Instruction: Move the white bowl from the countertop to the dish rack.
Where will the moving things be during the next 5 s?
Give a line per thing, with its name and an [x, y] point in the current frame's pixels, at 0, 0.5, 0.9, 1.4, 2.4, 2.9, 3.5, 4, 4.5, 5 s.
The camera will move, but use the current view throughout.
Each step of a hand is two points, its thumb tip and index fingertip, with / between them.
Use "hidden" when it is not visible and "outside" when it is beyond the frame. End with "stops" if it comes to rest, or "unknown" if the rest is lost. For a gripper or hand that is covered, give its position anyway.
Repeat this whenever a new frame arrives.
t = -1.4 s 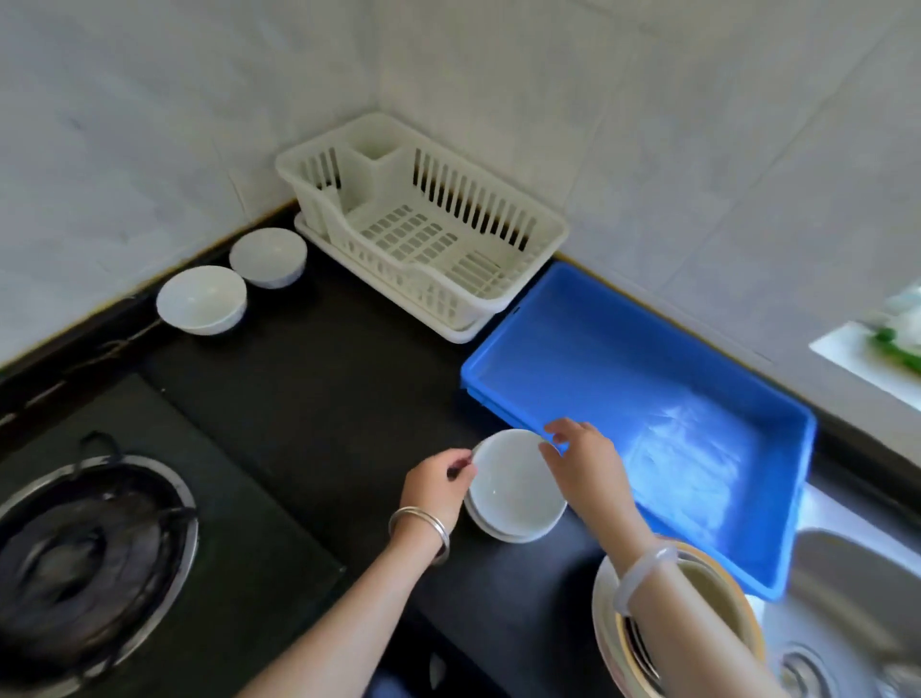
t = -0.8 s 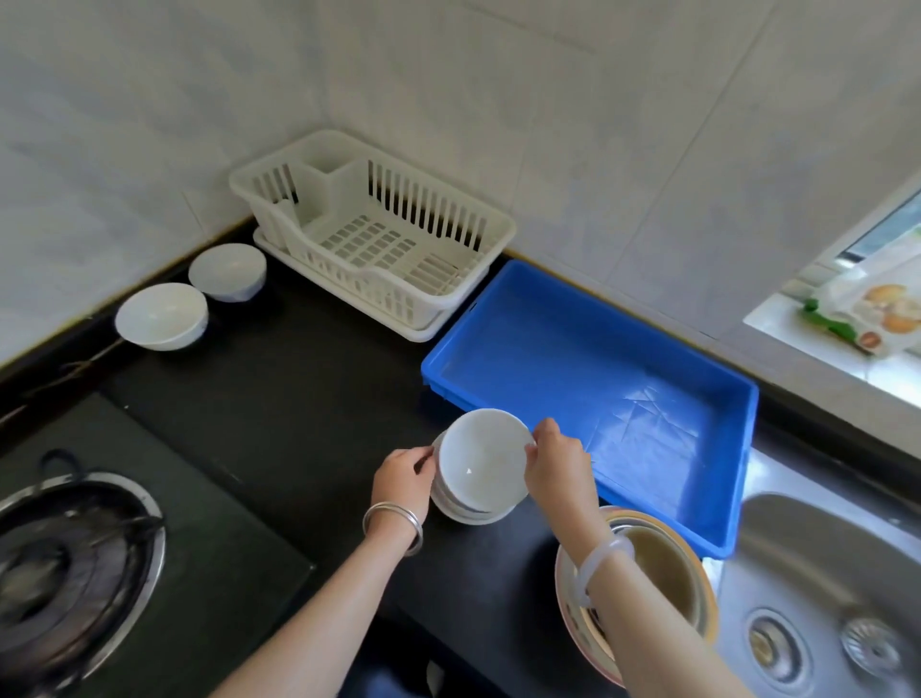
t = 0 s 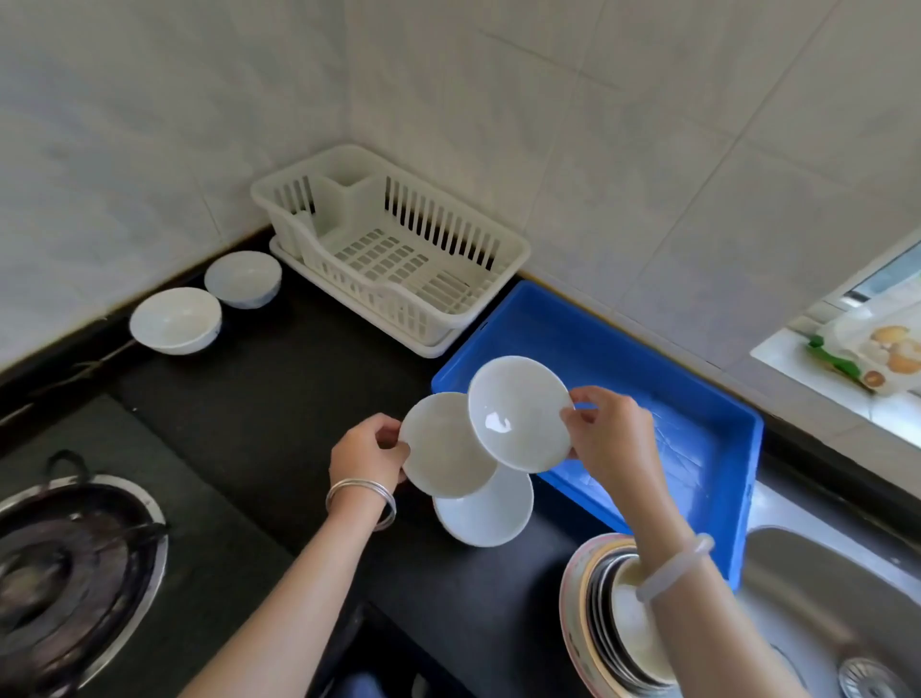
small white bowl: [521, 413] [364, 356] [319, 335] [310, 333] [290, 315] stops
small white bowl: [446, 445] [275, 397] [239, 376] [235, 372] [228, 367] stops
small white bowl: [484, 502] [484, 502] [484, 502] [484, 502] [484, 502] [484, 502] [484, 502] [492, 488] [503, 443] [389, 373]
white bowl with dark marking: hidden hidden hidden hidden hidden hidden hidden [481, 503] [450, 468] [285, 419]
left hand: [404, 442]/[409, 431] [232, 419]/[227, 404] [204, 399]/[196, 388] [204, 398]/[193, 390] [215, 394]/[200, 392] [288, 418]/[281, 408] [443, 508]/[438, 463] [441, 506]/[435, 481] [410, 483]/[402, 459] [268, 454]/[253, 441]
right hand: [574, 410]/[555, 403] [409, 352]/[404, 345] [358, 339]/[353, 331] [343, 337]/[347, 329] [318, 324]/[330, 314] [355, 332]/[351, 336] [514, 492]/[530, 484] [548, 477]/[545, 475] [551, 447]/[545, 429] [423, 380]/[426, 367]

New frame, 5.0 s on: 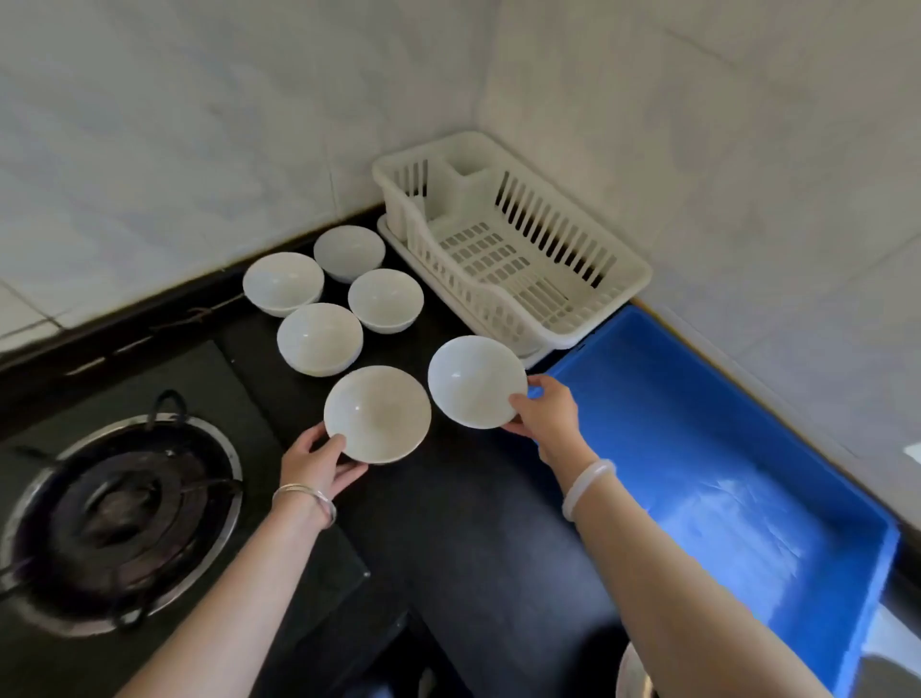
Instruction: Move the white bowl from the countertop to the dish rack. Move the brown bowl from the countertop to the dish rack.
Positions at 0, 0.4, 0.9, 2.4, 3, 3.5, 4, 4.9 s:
small white bowl: [478, 381] [450, 362] [437, 354] stops
white bowl with dark marking: [377, 414] [361, 402] stops
brown bowl: outside outside outside outside outside outside [686, 565] [468, 422]
brown bowl: hidden hidden hidden hidden hidden outside [571, 563] [408, 478]
left hand: [346, 438]/[334, 419] [334, 427]/[325, 413] [336, 428]/[326, 419] [695, 692]/[693, 662] [686, 691]/[685, 678] [690, 674]/[697, 681] [518, 545]/[521, 550] [370, 487]/[370, 487]
right hand: [511, 396]/[518, 384] [476, 377]/[482, 364] [464, 367]/[472, 360] outside outside outside [723, 574]/[728, 576] [499, 435]/[503, 424]

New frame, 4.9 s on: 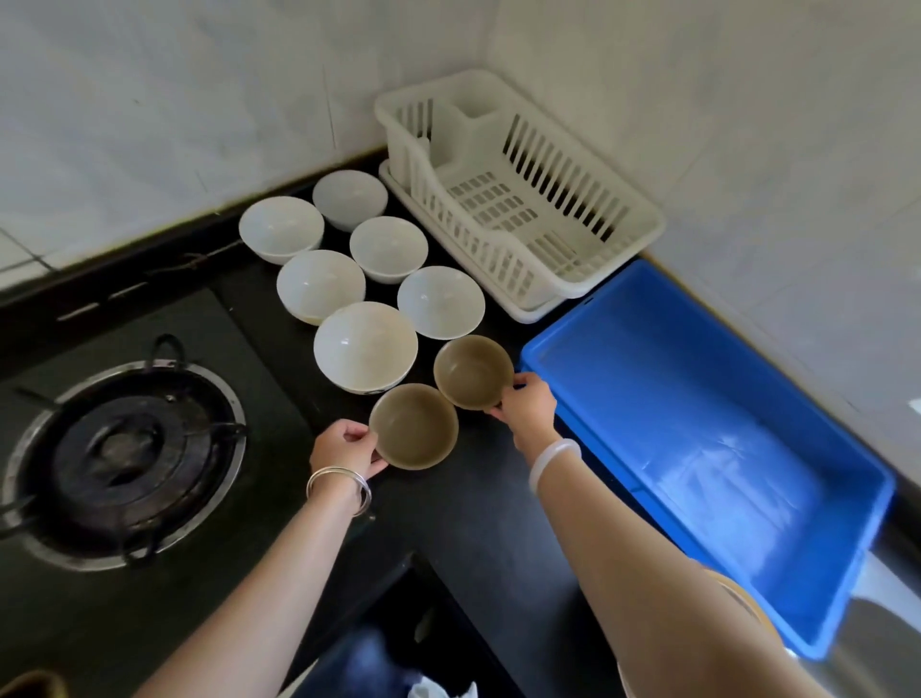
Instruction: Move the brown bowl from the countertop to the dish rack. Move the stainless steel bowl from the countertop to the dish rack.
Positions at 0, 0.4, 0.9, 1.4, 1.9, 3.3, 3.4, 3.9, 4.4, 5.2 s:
stainless steel bowl: [718, 670] [718, 670] [718, 670] [718, 670] [718, 670] [795, 630] [744, 581] [558, 461] [532, 442] [530, 442]
stainless steel bowl: hidden hidden hidden hidden hidden [665, 591] [618, 569] [477, 528] [458, 514] [457, 513]
left hand: [375, 434]/[375, 434] [371, 430]/[372, 428] [367, 430]/[368, 417] [509, 487]/[514, 473] [670, 617]/[667, 589] [605, 550]/[608, 545] [558, 536]/[560, 533] [427, 513]/[428, 514] [411, 505]/[411, 501] [413, 490]/[412, 472]
right hand: [504, 386]/[508, 376] [506, 385]/[508, 375] [518, 386]/[523, 379] [663, 512]/[647, 509] [782, 687]/[769, 680] [827, 644]/[834, 646] [781, 601]/[775, 587] [589, 480]/[586, 472] [559, 461]/[561, 450] [580, 468]/[577, 459]

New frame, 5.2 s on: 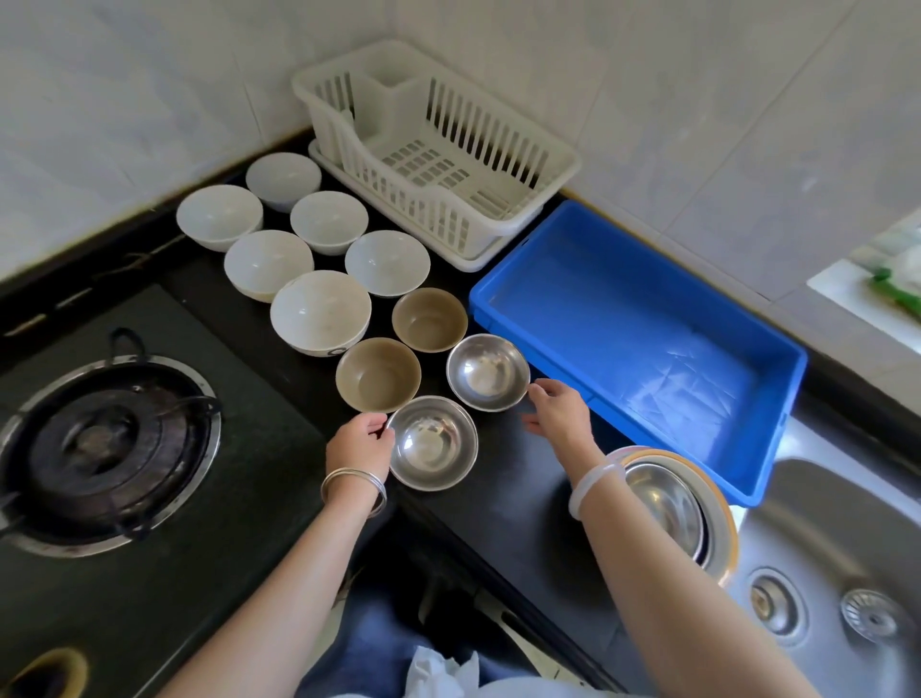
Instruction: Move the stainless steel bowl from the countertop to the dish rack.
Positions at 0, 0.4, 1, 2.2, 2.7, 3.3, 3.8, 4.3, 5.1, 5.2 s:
stainless steel bowl: [661, 512] [661, 512] [661, 512] [731, 540] [777, 521] [615, 402] [566, 421] [557, 425] stops
stainless steel bowl: hidden hidden hidden [662, 522] [681, 500] [554, 485] [520, 507] [514, 506] stops
left hand: [386, 428]/[383, 415] [537, 447]/[538, 437] [626, 500]/[623, 469] [635, 485]/[635, 465] [649, 444]/[651, 450] [508, 457]/[512, 450] [475, 487]/[477, 481] [468, 478]/[468, 482] [460, 481]/[468, 467] [461, 481]/[469, 469]
right hand: [535, 385]/[533, 381] [688, 504]/[706, 492] [697, 547]/[720, 537] [783, 573]/[767, 580] [819, 550]/[801, 555] [659, 416]/[646, 401] [621, 426]/[620, 429] [615, 429]/[604, 432] [610, 430]/[600, 437] [611, 428]/[603, 440]

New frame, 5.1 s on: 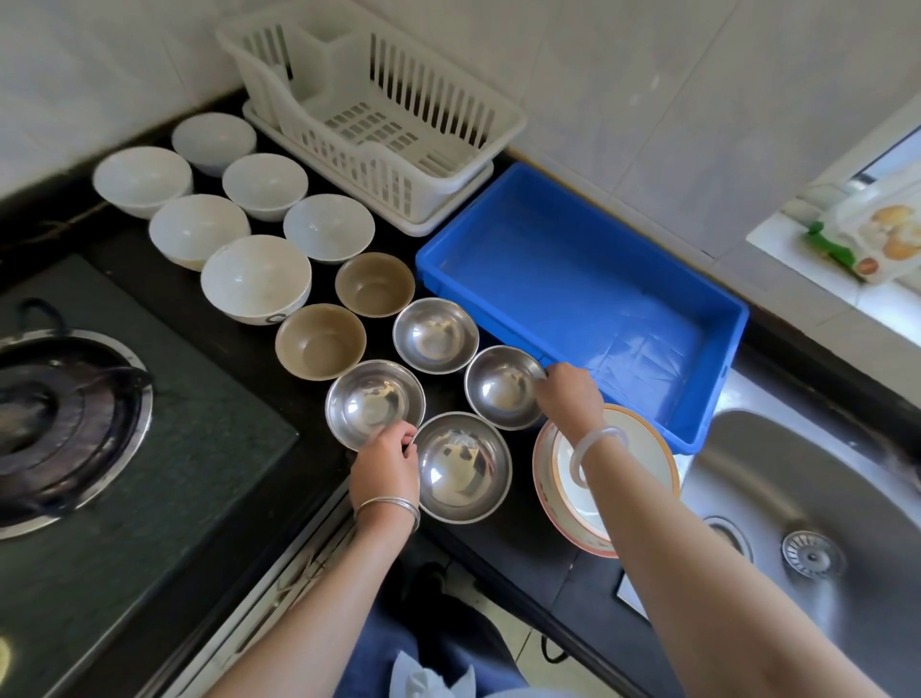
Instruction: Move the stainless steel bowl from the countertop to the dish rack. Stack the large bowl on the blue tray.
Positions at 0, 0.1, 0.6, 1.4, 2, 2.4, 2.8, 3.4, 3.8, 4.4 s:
large orange-rimmed bowl: [612, 475] [612, 475] [612, 475] [608, 477] [716, 537] [732, 630] [728, 636] [738, 639] stops
large pink-rimmed elephant bowl: [599, 484] [599, 484] [599, 484] [599, 484] [599, 484] [599, 484] [599, 484] [599, 484] [603, 484] [632, 408]
left hand: [407, 443]/[415, 429] [407, 443]/[416, 431] [488, 413]/[493, 399] [554, 436]/[579, 415] [657, 466]/[675, 449] [677, 556]/[692, 538] [682, 566]/[692, 546] [611, 467]/[615, 441] [566, 465]/[568, 426] [569, 356]/[571, 350]
right hand: [557, 387]/[548, 394] [558, 385]/[551, 397] [660, 427]/[661, 406] [663, 504]/[650, 508] [786, 595]/[779, 584] [790, 686]/[784, 682] [772, 691]/[763, 687] [751, 549]/[755, 535] [653, 490]/[651, 481] [687, 431]/[684, 410]

